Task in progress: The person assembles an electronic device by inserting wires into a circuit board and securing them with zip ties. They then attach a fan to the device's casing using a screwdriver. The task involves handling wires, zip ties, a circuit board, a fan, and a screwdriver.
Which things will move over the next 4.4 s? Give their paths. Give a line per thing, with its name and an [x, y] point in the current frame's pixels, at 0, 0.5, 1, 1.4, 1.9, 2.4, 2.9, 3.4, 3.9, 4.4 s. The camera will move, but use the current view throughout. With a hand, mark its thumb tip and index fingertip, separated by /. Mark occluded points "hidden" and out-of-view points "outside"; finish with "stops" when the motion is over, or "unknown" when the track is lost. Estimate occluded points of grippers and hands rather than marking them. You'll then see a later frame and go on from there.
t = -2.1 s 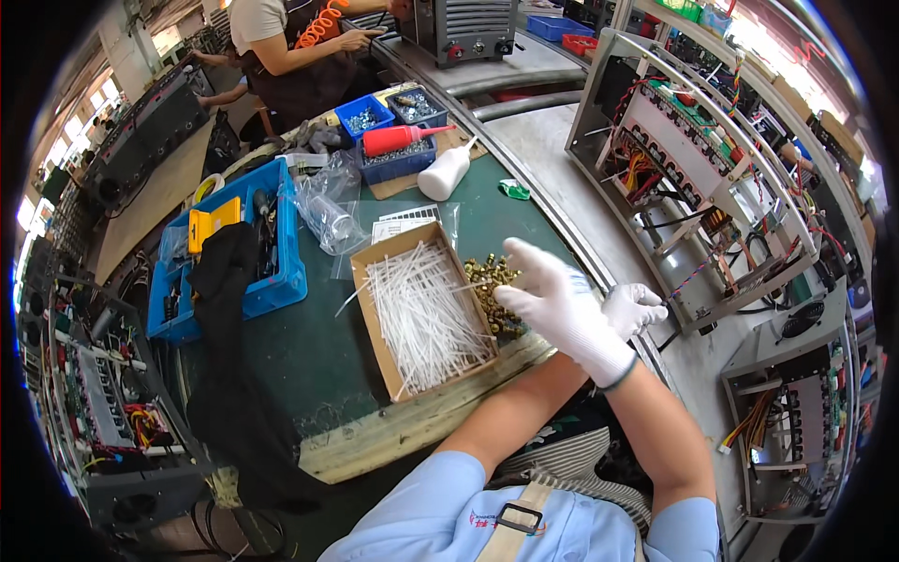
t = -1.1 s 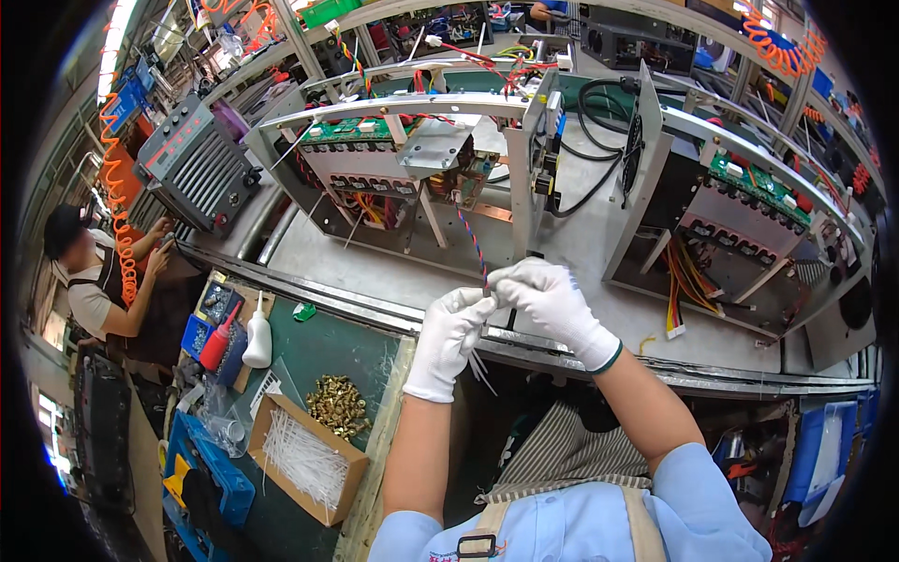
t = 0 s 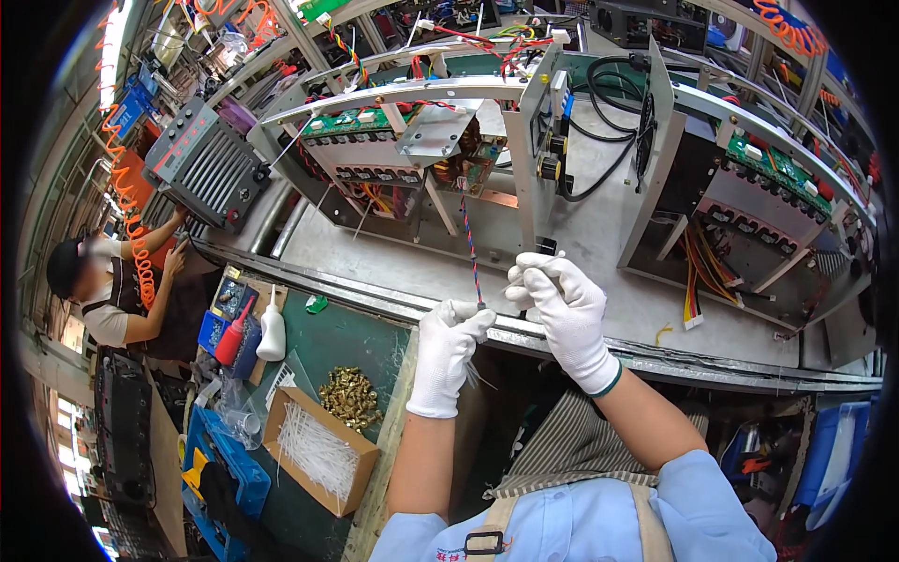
thin red-blue twisted wire: [471, 250] [474, 251] [473, 250] [471, 247] [471, 248] [467, 247] [473, 232] [471, 230] [481, 233] [475, 224]
bunch of white zip ties: [473, 374] [481, 370] [485, 369] [480, 367] [477, 364] hidden hidden hidden [459, 304] hidden
white zip tie: [541, 270] [542, 269] [537, 266] [535, 270] [522, 268] [512, 264] [514, 245] [505, 244] [458, 263] [490, 244]
left hand: [493, 309]/[483, 309] [495, 311]/[485, 311] [496, 309]/[487, 310] [496, 309]/[483, 311] [500, 307]/[484, 312] [502, 303]/[483, 306] [491, 294]/[489, 292] [494, 296]/[488, 298] [482, 289]/[481, 286] [491, 273]/[491, 278]
right hand: [530, 273]/[520, 261] [531, 273]/[521, 262] [511, 284]/[503, 278] [506, 288]/[499, 281] [498, 291]/[491, 286] [490, 295]/[487, 289] [493, 281]/[490, 276] [491, 282]/[489, 280] [500, 281]/[492, 269] [505, 283]/[490, 270]

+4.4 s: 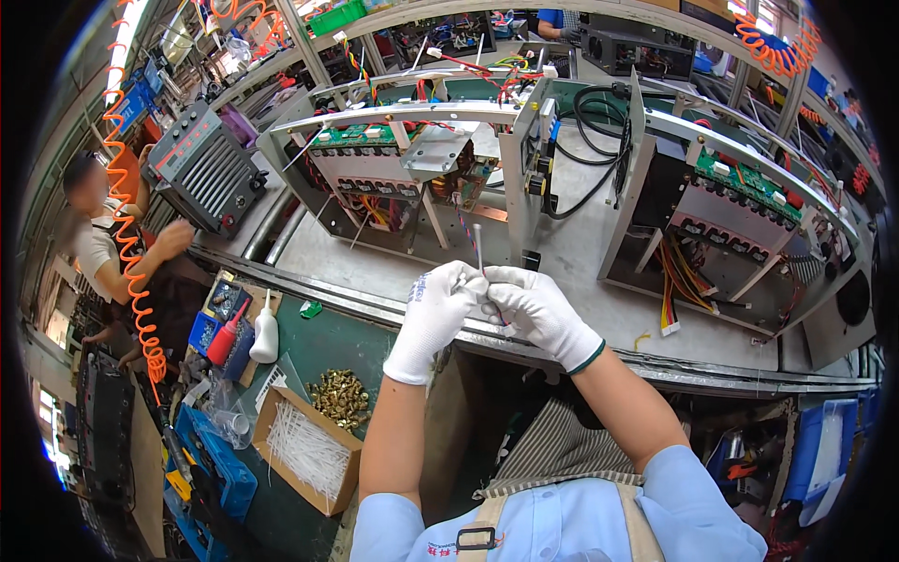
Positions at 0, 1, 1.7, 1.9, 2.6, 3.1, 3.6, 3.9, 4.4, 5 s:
bunch of white zip ties: hidden hidden hidden [473, 321] hidden hidden hidden [473, 326] [552, 335] [636, 343]
white zip tie: [480, 254] [457, 261] [500, 258] [516, 268] hidden hidden hidden hidden [486, 327] hidden
left hand: [481, 280]/[480, 285] [472, 286]/[467, 279] [487, 302]/[487, 300] [494, 313]/[492, 321] [493, 299]/[491, 287] [494, 302]/[461, 261] [490, 304]/[482, 287] [492, 309]/[488, 297] [437, 311]/[442, 292] [646, 312]/[644, 299]
right hand: [493, 289]/[480, 279] [478, 306]/[479, 276] [488, 291]/[484, 275] [494, 291]/[493, 276] [496, 293]/[488, 279] [492, 296]/[484, 281] [493, 309]/[479, 293] [491, 316]/[477, 296] [505, 390]/[540, 303] [700, 352]/[695, 338]

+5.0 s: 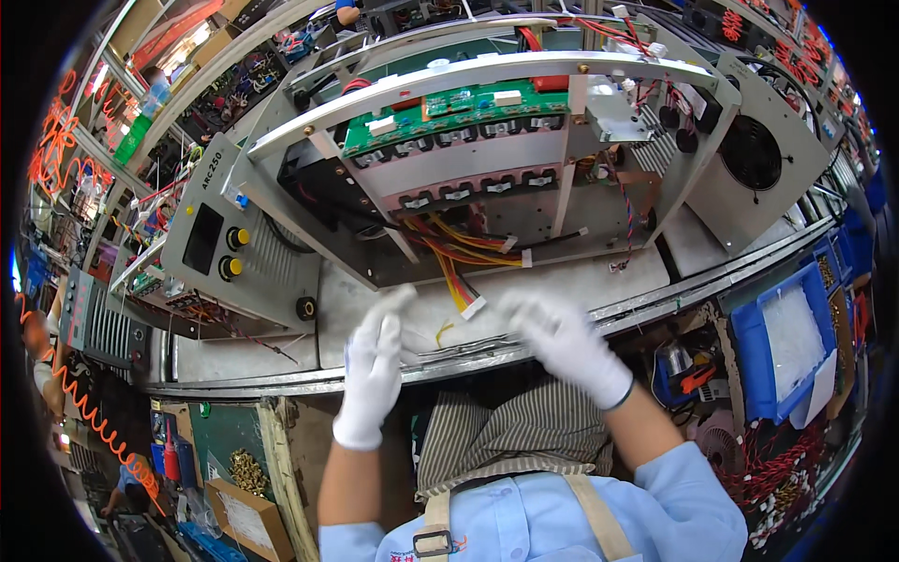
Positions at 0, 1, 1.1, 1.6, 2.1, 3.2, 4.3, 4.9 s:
bunch of white zip ties: [409, 353] [288, 354] [301, 339] [279, 295] [260, 248] [434, 196] [404, 305] [475, 392]
black cable with white connector: [344, 208] [234, 278] [252, 254] [259, 257] [249, 220] [523, 93] stops
left hand: [400, 320]/[408, 299] [277, 340]/[258, 281] [297, 339]/[279, 293] [311, 331]/[310, 299] [287, 245]/[299, 223] [460, 221]/[448, 182] [417, 320]/[417, 289] [480, 427]/[500, 395]
right hand: [513, 324]/[502, 309] [523, 14]/[478, 13] [464, 14]/[432, 7] [376, 51]/[372, 43] [318, 108]/[315, 114] unknown

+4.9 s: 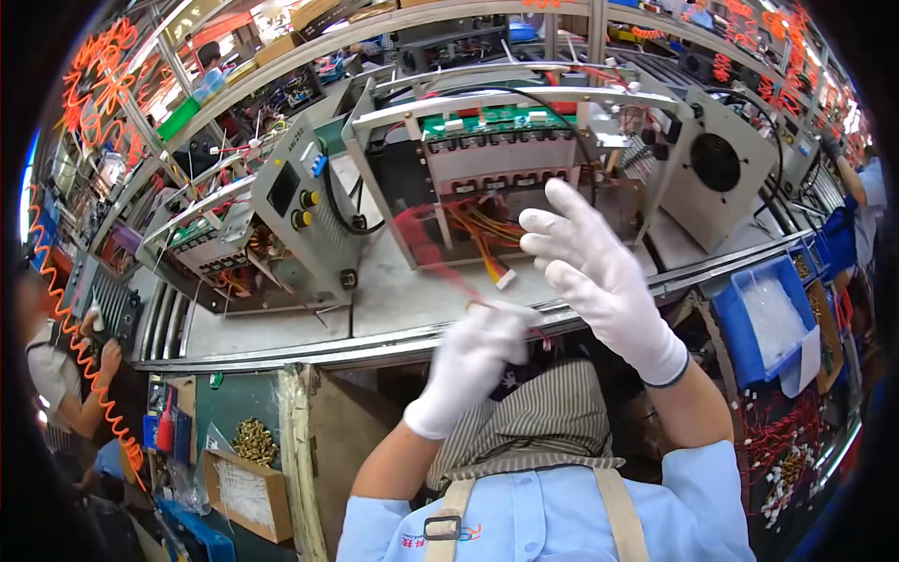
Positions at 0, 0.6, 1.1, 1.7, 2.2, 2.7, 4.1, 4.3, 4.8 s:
bunch of white zip ties: [508, 311] [316, 301] [453, 291] [467, 242] [472, 249] [472, 254] [303, 196] [393, 186] [397, 147]
red-black twisted wire: [435, 260] [409, 297] [385, 322] [397, 267] [405, 286] [411, 291] [414, 276] [417, 292] [429, 283]
yellow and red wire harness: [485, 233] [485, 233] [485, 233] [473, 221] [475, 228] [470, 230] [481, 214] stops
left hand: [512, 340]/[527, 314] [374, 290]/[391, 274] [452, 294]/[457, 290] [449, 250]/[451, 240] [452, 243]/[450, 238] [459, 245]/[453, 241] [354, 189]/[368, 185] [388, 192]/[389, 205] [403, 160]/[413, 174]
right hand: [552, 272]/[541, 219] [477, 309]/[460, 307] [475, 312]/[480, 272] [503, 229]/[496, 212] [497, 240]/[491, 220] [500, 242]/[492, 224] [525, 220]/[518, 187] [580, 126]/[569, 100] [468, 90]/[467, 88]

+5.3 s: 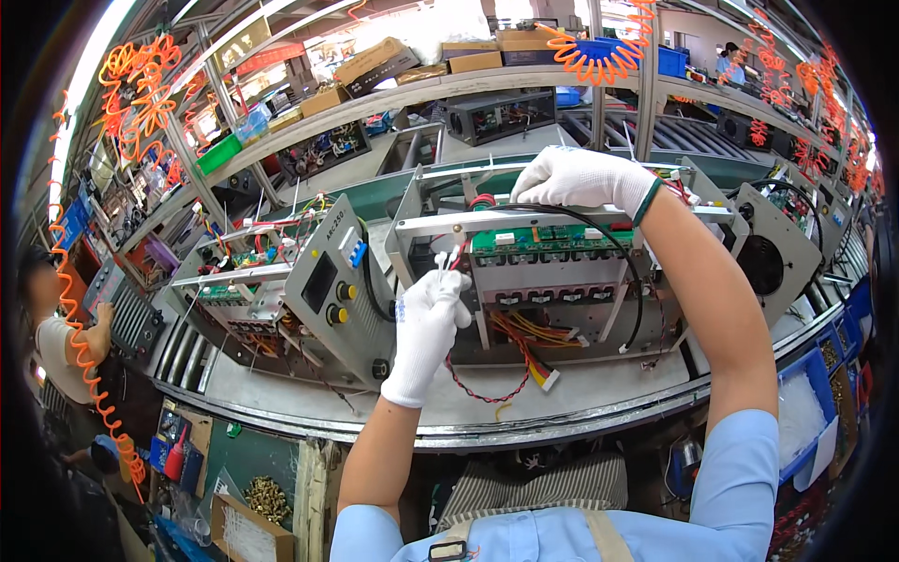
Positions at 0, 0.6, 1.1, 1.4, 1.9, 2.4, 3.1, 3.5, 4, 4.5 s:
bunch of white zip ties: [448, 263] [473, 306] [499, 295] [526, 342] [547, 385] [517, 336] [458, 243] [490, 153] [490, 185] [494, 196]
black cable with white connector: [584, 219] [584, 219] [557, 139] [540, 166] [540, 166] [540, 166] [515, 153] [590, 100] [537, 151] [548, 179]
red-black twisted wire: [471, 393] [572, 278] [497, 273] stops
left hand: [453, 273]/[465, 286] [478, 291]/[480, 277] [507, 306]/[503, 290] [519, 373]/[537, 348] [555, 419]/[574, 409] [525, 378]/[532, 350] [467, 258]/[475, 248] [492, 162]/[486, 169] [481, 198]/[472, 205] [490, 200]/[482, 199]
right hand: [525, 203]/[523, 202] [648, 179]/[653, 144] [631, 135]/[620, 118] [575, 337]/[564, 297] [568, 415]/[557, 399] [590, 348]/[588, 349] [548, 140]/[546, 131] [677, 114]/[673, 129] [589, 147]/[577, 117] [564, 211]/[553, 209]

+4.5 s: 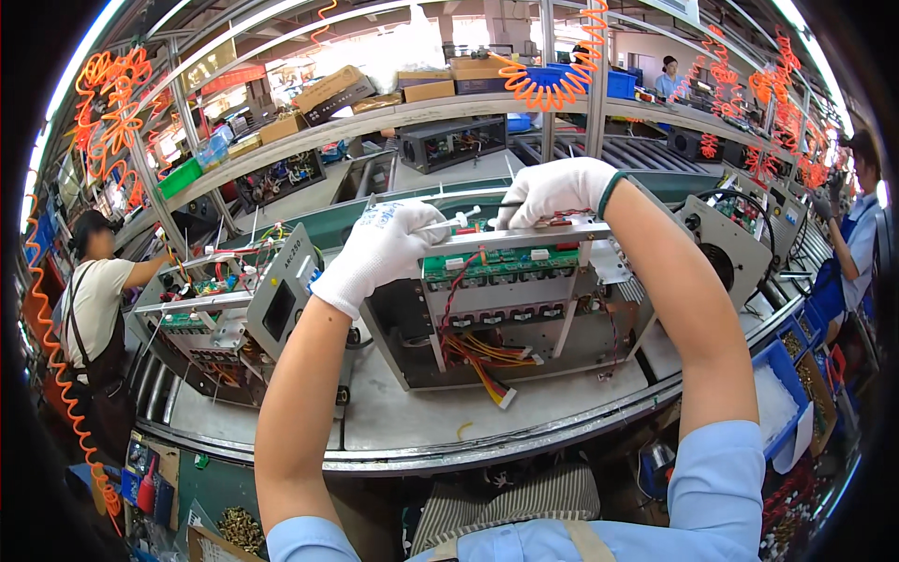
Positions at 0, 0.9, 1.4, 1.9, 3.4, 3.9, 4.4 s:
bunch of white zip ties: [448, 223] [472, 282] [445, 260] [438, 266] [437, 267] [446, 264] [461, 202]
black cable with white connector: [500, 205] [471, 215] [474, 221] hidden hidden hidden hidden
red-black twisted wire: [449, 298] [465, 264] [452, 322] hidden hidden hidden hidden
white zip tie: hidden hidden hidden [481, 250] [465, 240] [471, 244] [474, 235]
left hand: [444, 227]/[437, 227] [466, 296]/[471, 295] [453, 270]/[458, 282] [445, 268]/[447, 274] [470, 254]/[478, 263] [480, 253]/[484, 263] [481, 225]/[477, 223]
right hand: [516, 236]/[505, 234] [526, 237]/[503, 232] [514, 225]/[493, 216] [500, 257]/[510, 242] [502, 255]/[476, 230] [497, 255]/[475, 232] [494, 248]/[476, 231]

